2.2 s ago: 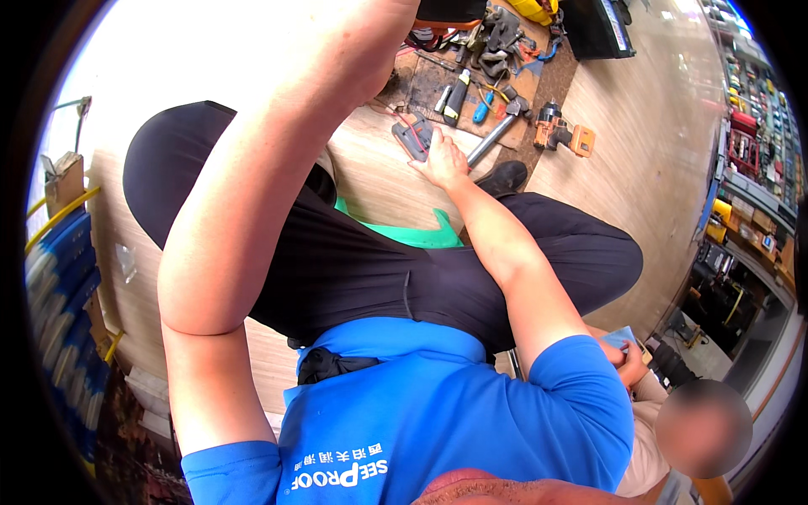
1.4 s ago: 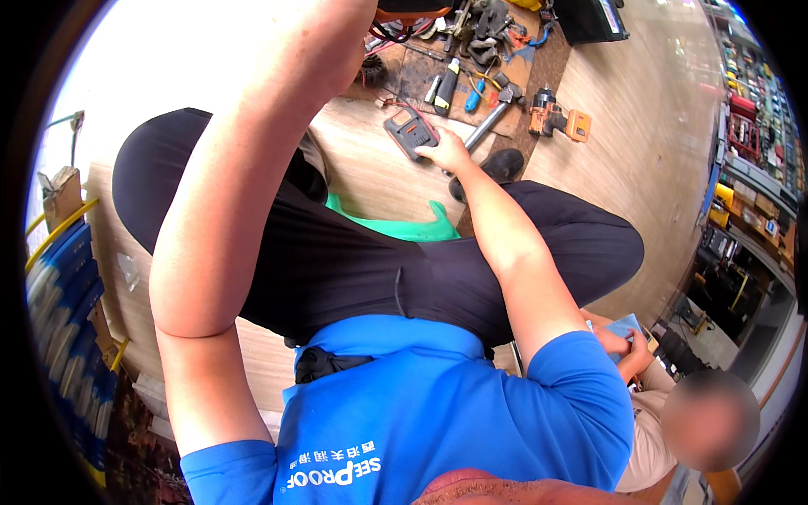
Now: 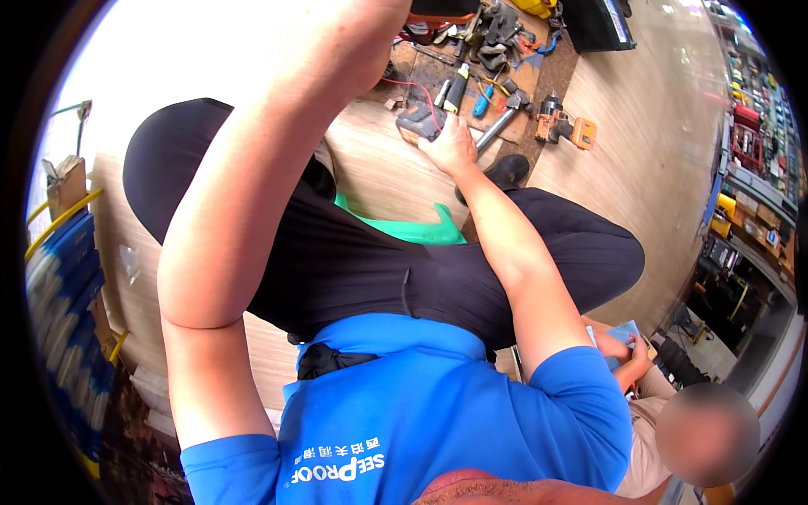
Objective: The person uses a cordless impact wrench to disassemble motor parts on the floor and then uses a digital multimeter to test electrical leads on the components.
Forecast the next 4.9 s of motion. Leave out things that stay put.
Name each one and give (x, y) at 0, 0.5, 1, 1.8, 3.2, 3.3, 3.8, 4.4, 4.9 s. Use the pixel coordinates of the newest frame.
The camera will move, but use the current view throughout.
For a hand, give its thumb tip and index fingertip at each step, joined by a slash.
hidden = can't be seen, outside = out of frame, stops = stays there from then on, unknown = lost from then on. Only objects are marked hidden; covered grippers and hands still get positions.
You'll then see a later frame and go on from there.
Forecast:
red and black test probes with leads: (437, 124) (432, 123) (428, 122) (454, 140) (452, 143) (450, 141) (448, 144) stops
right hand: (422, 141)/(452, 114) (411, 143)/(443, 114) (406, 141)/(438, 113) (449, 162)/(458, 131) (452, 122)/(446, 125) (452, 119)/(446, 122) (449, 121)/(445, 120) (444, 125)/(442, 122) (442, 133)/(440, 129)

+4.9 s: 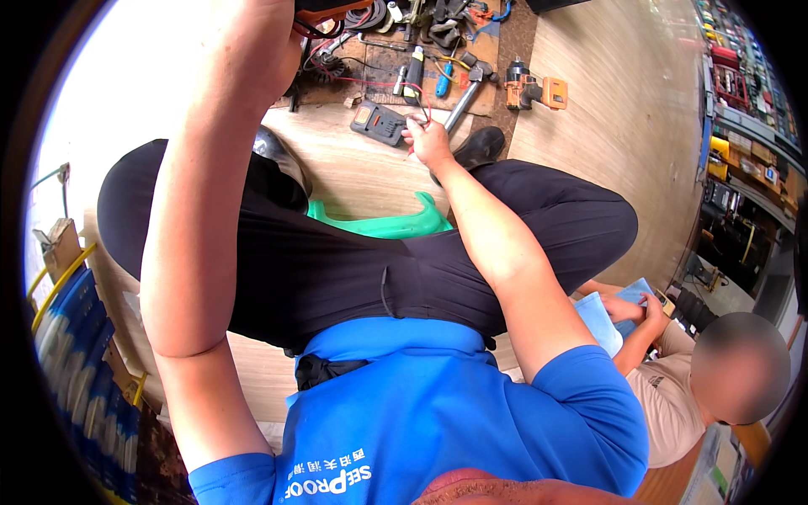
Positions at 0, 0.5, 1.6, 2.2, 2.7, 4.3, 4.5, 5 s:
orange and black digital multimeter: (330, 8) (329, 8) (337, 6) (336, 7) (335, 5) outside stops
red and black test probes with leads: (418, 134) (414, 134) (416, 132) (407, 133) (404, 133) (396, 135) stops
right hand: (407, 121)/(405, 117) (403, 128)/(403, 120) (405, 128)/(407, 136) (404, 132)/(404, 128) (402, 134)/(399, 129) stops

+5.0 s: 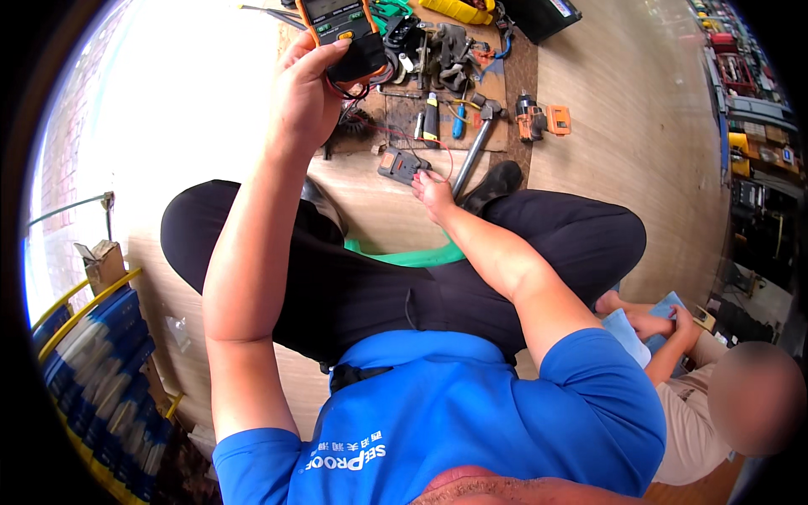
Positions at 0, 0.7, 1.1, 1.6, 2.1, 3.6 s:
orange and black digital multimeter: (343, 28) (346, 43) (345, 48) (352, 58) (354, 60) (339, 40)

